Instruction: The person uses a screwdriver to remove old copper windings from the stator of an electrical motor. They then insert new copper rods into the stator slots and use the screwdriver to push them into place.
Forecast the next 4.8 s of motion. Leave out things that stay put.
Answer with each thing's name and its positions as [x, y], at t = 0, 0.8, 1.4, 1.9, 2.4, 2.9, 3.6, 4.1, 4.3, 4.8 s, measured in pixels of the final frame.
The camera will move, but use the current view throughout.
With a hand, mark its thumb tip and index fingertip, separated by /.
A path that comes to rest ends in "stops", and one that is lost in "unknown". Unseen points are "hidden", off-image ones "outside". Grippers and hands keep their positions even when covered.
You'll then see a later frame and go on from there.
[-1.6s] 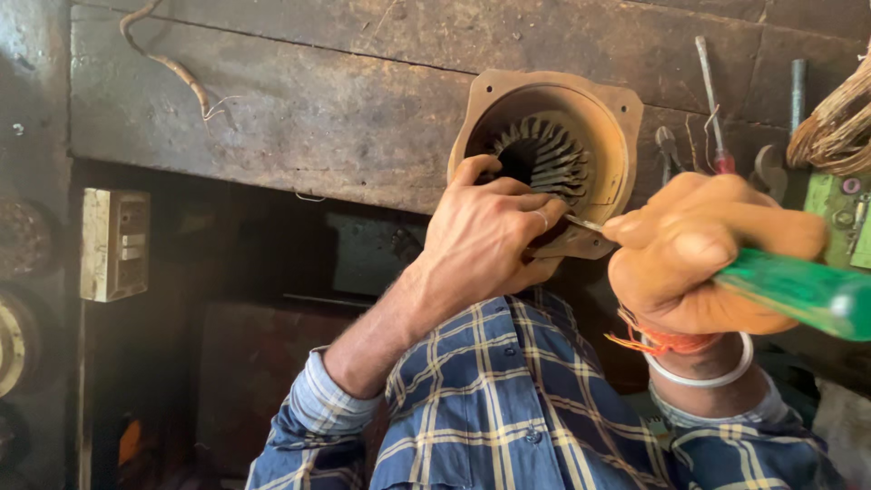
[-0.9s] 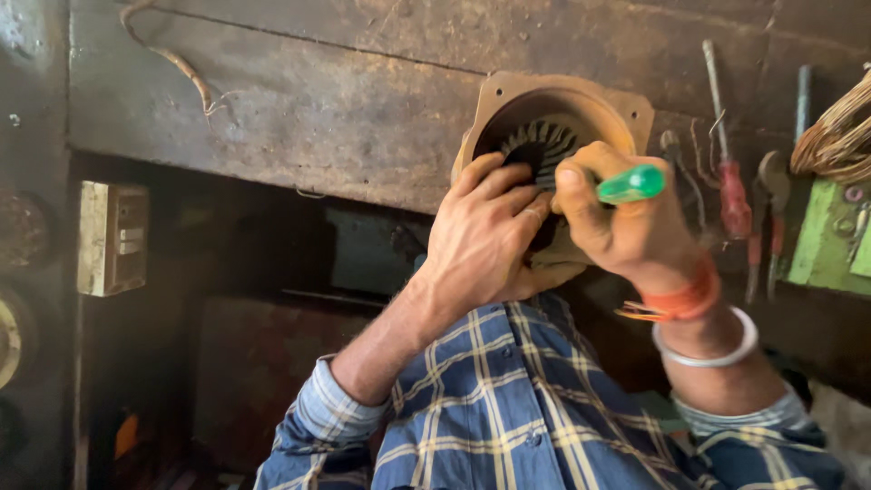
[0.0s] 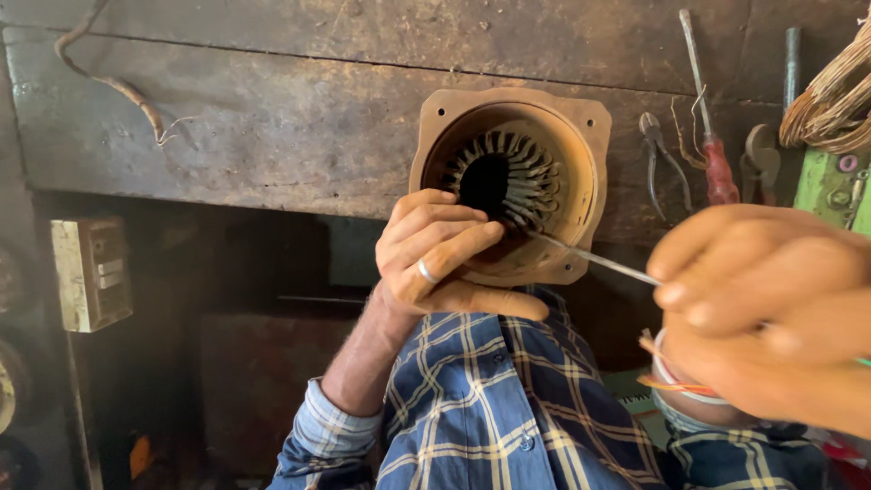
green-handled screwdriver: [653, 280] [666, 277] [611, 273] [633, 271] [717, 308] [603, 283] [565, 275] [555, 293] [570, 287] [616, 268]
rusty motor stator housing: [510, 184] [522, 184] [527, 173] [531, 176] [529, 173] [527, 176] [518, 185] [522, 200] [520, 178] [520, 178]
left hand: [540, 316]/[491, 228] [554, 305]/[516, 183] [550, 286]/[552, 221] [552, 286]/[560, 212] [550, 278]/[543, 222] [540, 283]/[548, 196] [543, 288]/[534, 192] [543, 286]/[507, 161] [536, 282]/[507, 172] [541, 285]/[544, 203]
right hand: [676, 369]/[754, 338] [708, 342]/[774, 325] [682, 352]/[690, 336] [648, 327]/[686, 325] [618, 264]/[628, 283] [552, 253]/[566, 258] [597, 275]/[604, 290] [569, 269]/[580, 279] [527, 206]/[560, 227] [632, 262]/[674, 270]

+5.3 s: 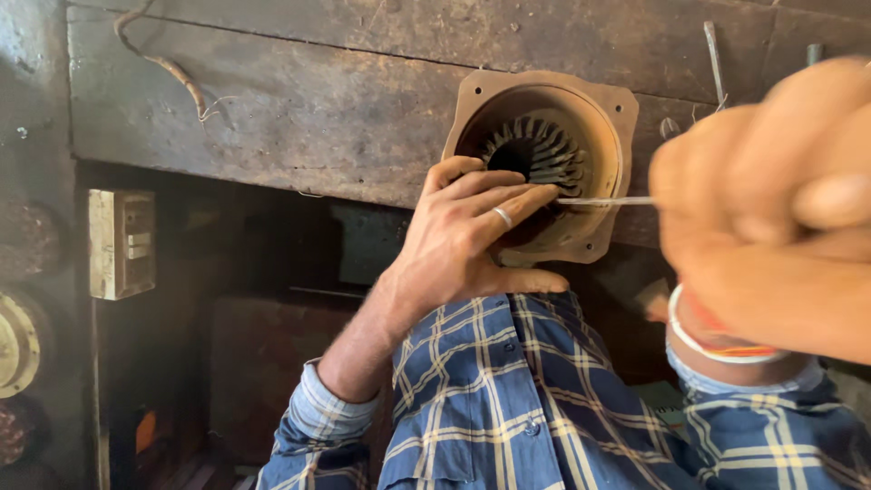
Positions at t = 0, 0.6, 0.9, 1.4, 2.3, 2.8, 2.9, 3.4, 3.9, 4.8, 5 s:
green-handled screwdriver: [642, 200] [723, 192] [708, 200] [643, 222] [643, 357] [701, 247] [716, 253] [720, 272] [683, 257] [692, 237] [666, 242]
rusty motor stator housing: [539, 163] [534, 157] [534, 161] [534, 161] [544, 173] [540, 181] [543, 181] [570, 178] [572, 168] stops
left hand: [556, 284]/[546, 188] [506, 207]/[505, 200] [459, 182]/[461, 165] [404, 232]/[386, 178] [550, 306]/[554, 181] [543, 291]/[475, 242] [545, 294]/[474, 249] [624, 299]/[566, 256] [568, 264]/[585, 205] [577, 263]/[590, 207] [582, 262]/[589, 222]
right hand: [775, 264]/[792, 232] [804, 208]/[835, 227] [785, 224]/[825, 238] [696, 265]/[793, 265] [564, 322]/[599, 305] [658, 284]/[709, 296] [660, 299]/[707, 318] [695, 312]/[743, 346] [645, 291]/[662, 342] [653, 283]/[709, 313] [641, 256]/[702, 319]

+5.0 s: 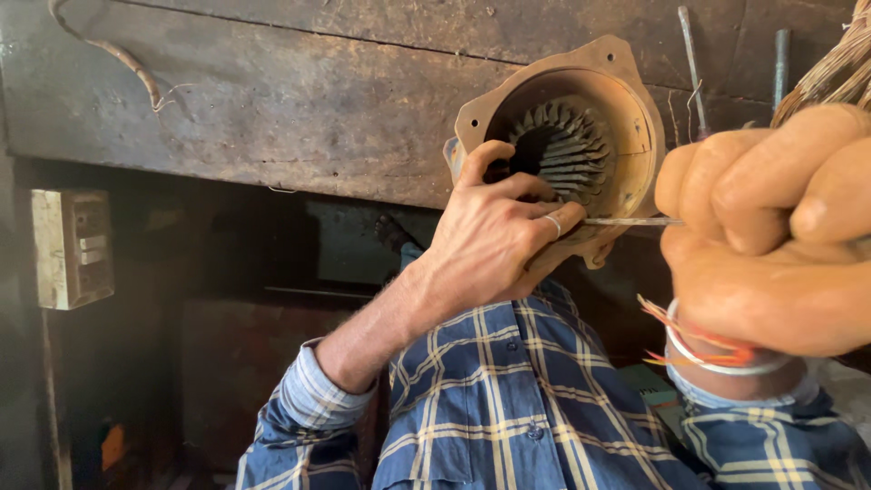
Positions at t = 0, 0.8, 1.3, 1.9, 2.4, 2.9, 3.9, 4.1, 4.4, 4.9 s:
green-handled screwdriver: [664, 220] [690, 254] [659, 288] [782, 272] [756, 268] [735, 197] [682, 227] [682, 220] [687, 217] [678, 229]
left hand: [572, 246]/[578, 205] [568, 254]/[580, 199] [582, 262]/[593, 181] [595, 257]/[602, 170] [594, 261]/[595, 198] [592, 264]/[585, 196] [580, 257]/[585, 183] [578, 254]/[581, 184] stops
right hand: [638, 236]/[703, 298] [674, 284]/[697, 324] [683, 401]/[759, 411] [710, 299]/[723, 286] outside/[724, 248] outside/[697, 219] [651, 263]/[703, 320] [648, 244]/[695, 306] [654, 250]/[701, 299] [631, 238]/[677, 305]

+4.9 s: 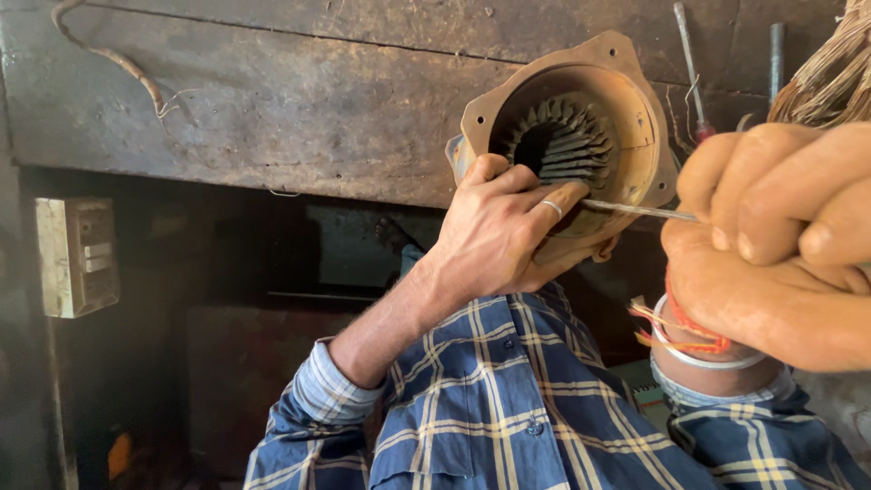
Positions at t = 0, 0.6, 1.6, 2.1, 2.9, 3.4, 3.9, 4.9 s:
green-handled screwdriver: [675, 215] [712, 216] [636, 210] [737, 251] [626, 245] [687, 222] [672, 217] [661, 211]
rusty motor stator housing: [569, 146] [572, 145] [564, 143] [565, 144] [587, 155] stops
left hand: [584, 248]/[578, 181] [591, 255]/[591, 172] [576, 252]/[574, 194] [575, 253]/[573, 176] [593, 272]/[578, 156] [592, 269]/[603, 186] [590, 265]/[597, 184] [592, 276]/[590, 180]
right hand: [629, 226]/[676, 289] [706, 229]/[794, 244] [780, 251]/[772, 247] [655, 221]/[671, 213] [617, 210]/[611, 216] [699, 248]/[773, 288] [663, 259]/[754, 295] [835, 262]/[801, 258]

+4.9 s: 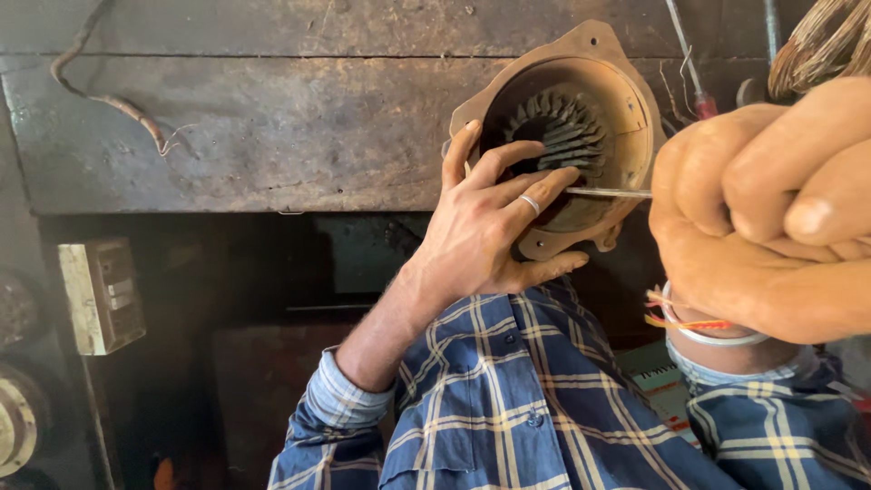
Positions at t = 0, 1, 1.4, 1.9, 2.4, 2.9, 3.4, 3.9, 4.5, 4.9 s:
green-handled screwdriver: [640, 195] [811, 229] [744, 207] [708, 206] [610, 201] [637, 175] [599, 175] [566, 199] [588, 189] [773, 328]
left hand: [584, 264]/[571, 167] [568, 259]/[557, 192] [568, 253]/[561, 188] [570, 253]/[562, 179] [575, 271]/[567, 163] [571, 282]/[560, 165] [571, 276]/[556, 162] [562, 272]/[554, 192] [569, 277]/[560, 174] [561, 272]/[553, 204]
right hand: [820, 234]/[791, 230] outside/[734, 245] outside/[682, 229] [790, 241]/[652, 198] [691, 253]/[738, 203] [662, 210]/[734, 185] [614, 241]/[715, 247] [645, 290]/[699, 245] [626, 282]/[684, 244] [704, 299]/[755, 229]

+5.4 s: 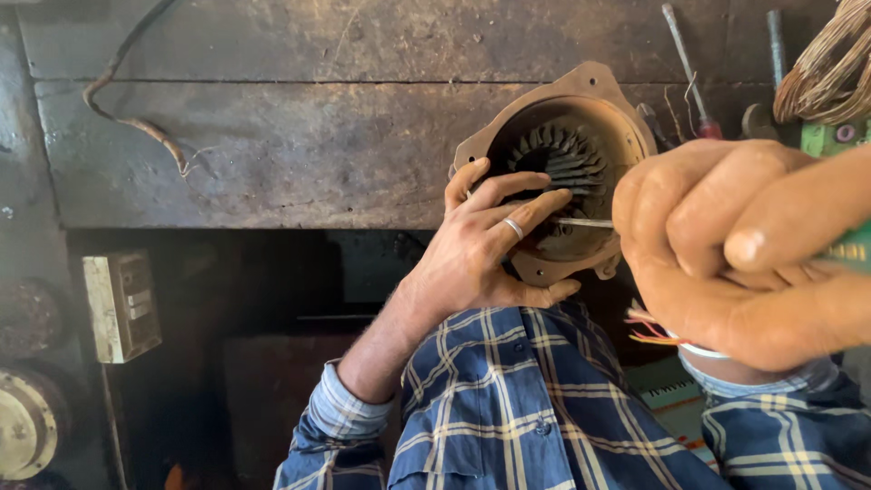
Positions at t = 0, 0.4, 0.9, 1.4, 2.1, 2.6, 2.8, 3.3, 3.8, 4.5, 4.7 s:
green-handled screwdriver: [604, 223] [607, 215] [764, 283] [674, 288] [570, 299] [551, 226] [600, 239] [650, 184] [626, 195] [637, 182] [731, 187]
rusty motor stator housing: [559, 170] [558, 170] [560, 169] [561, 173] [577, 174] [570, 181] [565, 166] stops
left hand: [570, 288]/[563, 192] [571, 290]/[566, 190] [571, 293]/[565, 192] [571, 299]/[562, 197] [576, 283]/[511, 149] [577, 288]/[515, 159] [575, 284]/[542, 154] [575, 277]/[573, 180] stops
right hand: [736, 337]/[744, 293] [737, 290]/[747, 263] [620, 398]/[683, 315] [774, 315]/[645, 284] [529, 279]/[542, 243] [536, 244]/[547, 226] [606, 235]/[601, 235] [736, 150]/[781, 152] [666, 242]/[755, 191] [810, 175]/[777, 157] [792, 167]/[788, 141]

